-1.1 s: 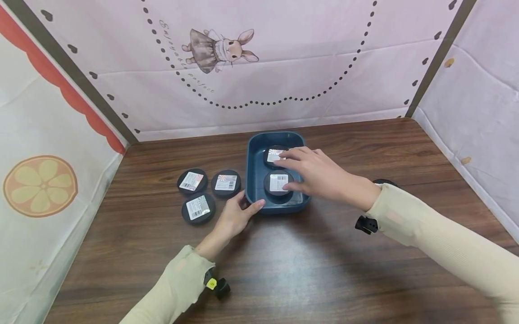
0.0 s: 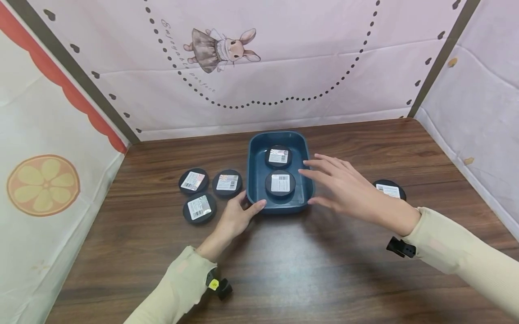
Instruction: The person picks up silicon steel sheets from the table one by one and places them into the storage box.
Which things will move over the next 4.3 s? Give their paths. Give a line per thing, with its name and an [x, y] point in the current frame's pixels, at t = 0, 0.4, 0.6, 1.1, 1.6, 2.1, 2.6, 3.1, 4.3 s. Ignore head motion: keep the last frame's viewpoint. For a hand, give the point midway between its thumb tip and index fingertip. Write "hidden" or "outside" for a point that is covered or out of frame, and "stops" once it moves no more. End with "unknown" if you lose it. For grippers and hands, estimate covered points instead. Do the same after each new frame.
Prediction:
right hand: [294, 187] [303, 189] [309, 191] [319, 192] [332, 195] [344, 194] [355, 194] [360, 191] [363, 192]

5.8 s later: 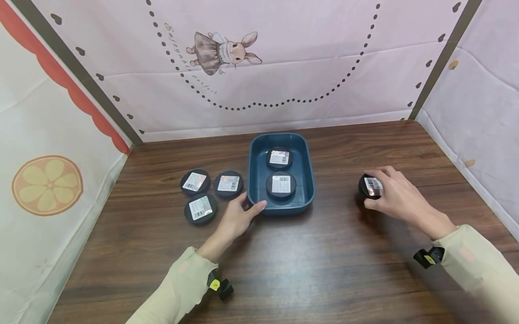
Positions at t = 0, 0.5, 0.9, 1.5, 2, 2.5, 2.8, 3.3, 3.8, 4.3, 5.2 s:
black round steel sheet with white label: [371, 186] [363, 182] [356, 178] [348, 174] [335, 167] [326, 163] [320, 161] [310, 155] [300, 153] [291, 150] [279, 145]
right hand: [354, 185] [347, 181] [340, 178] [331, 174] [320, 168] [310, 164] [304, 161] [294, 155] [285, 153] [278, 151] [265, 147]

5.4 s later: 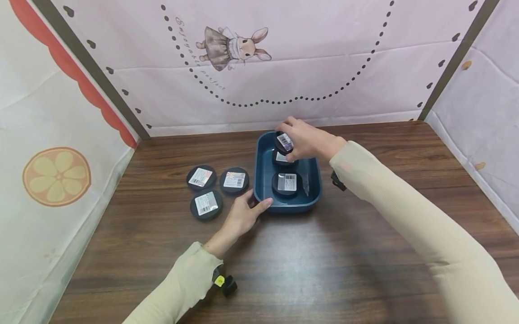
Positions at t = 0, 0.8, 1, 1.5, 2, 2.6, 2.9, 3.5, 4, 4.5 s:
black round steel sheet with white label: [285, 143] [282, 146] [281, 147] [278, 149] [279, 150] [277, 152] [277, 153] [277, 153] [276, 153] [281, 152]
right hand: [271, 145] [270, 147] [270, 148] [267, 149] [268, 151] [266, 154] [267, 155] [267, 155] [267, 157] [264, 150]

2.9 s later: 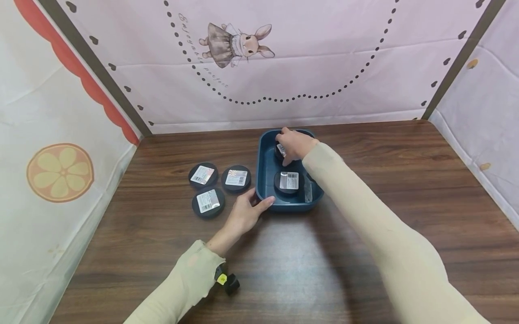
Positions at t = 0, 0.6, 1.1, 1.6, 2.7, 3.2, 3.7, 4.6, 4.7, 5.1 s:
right hand: [269, 153] [269, 154] [270, 155] [267, 148] [262, 146] [264, 145] [267, 148] [278, 159] [280, 160] [287, 167]

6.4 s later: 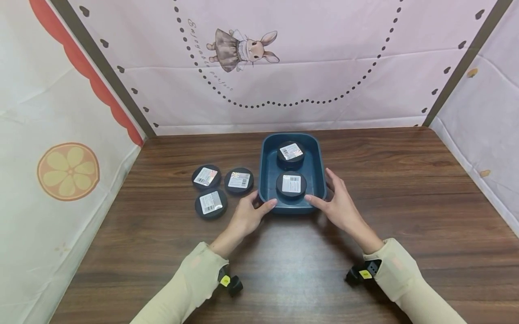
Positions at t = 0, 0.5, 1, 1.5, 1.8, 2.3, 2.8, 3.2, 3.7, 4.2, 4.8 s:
left hand: [260, 194] [261, 194] [260, 194] [255, 194] [245, 196] [224, 200] [215, 199] [216, 201] [212, 202] stops

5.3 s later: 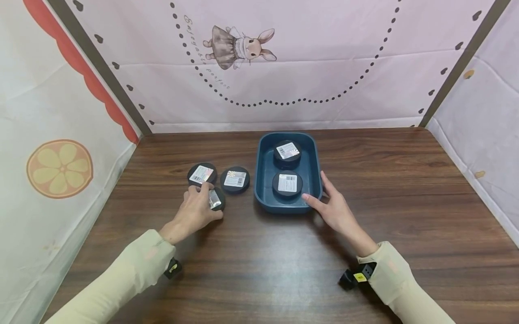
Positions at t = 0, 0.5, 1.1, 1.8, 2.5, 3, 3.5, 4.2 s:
black round steel sheet with white label: [213, 199] [218, 193] [227, 189] [241, 182] [256, 181] [266, 180] [273, 180] [281, 181]
left hand: [206, 199] [211, 192] [220, 190] [235, 182] [250, 181] [260, 182] [267, 181] [273, 181]

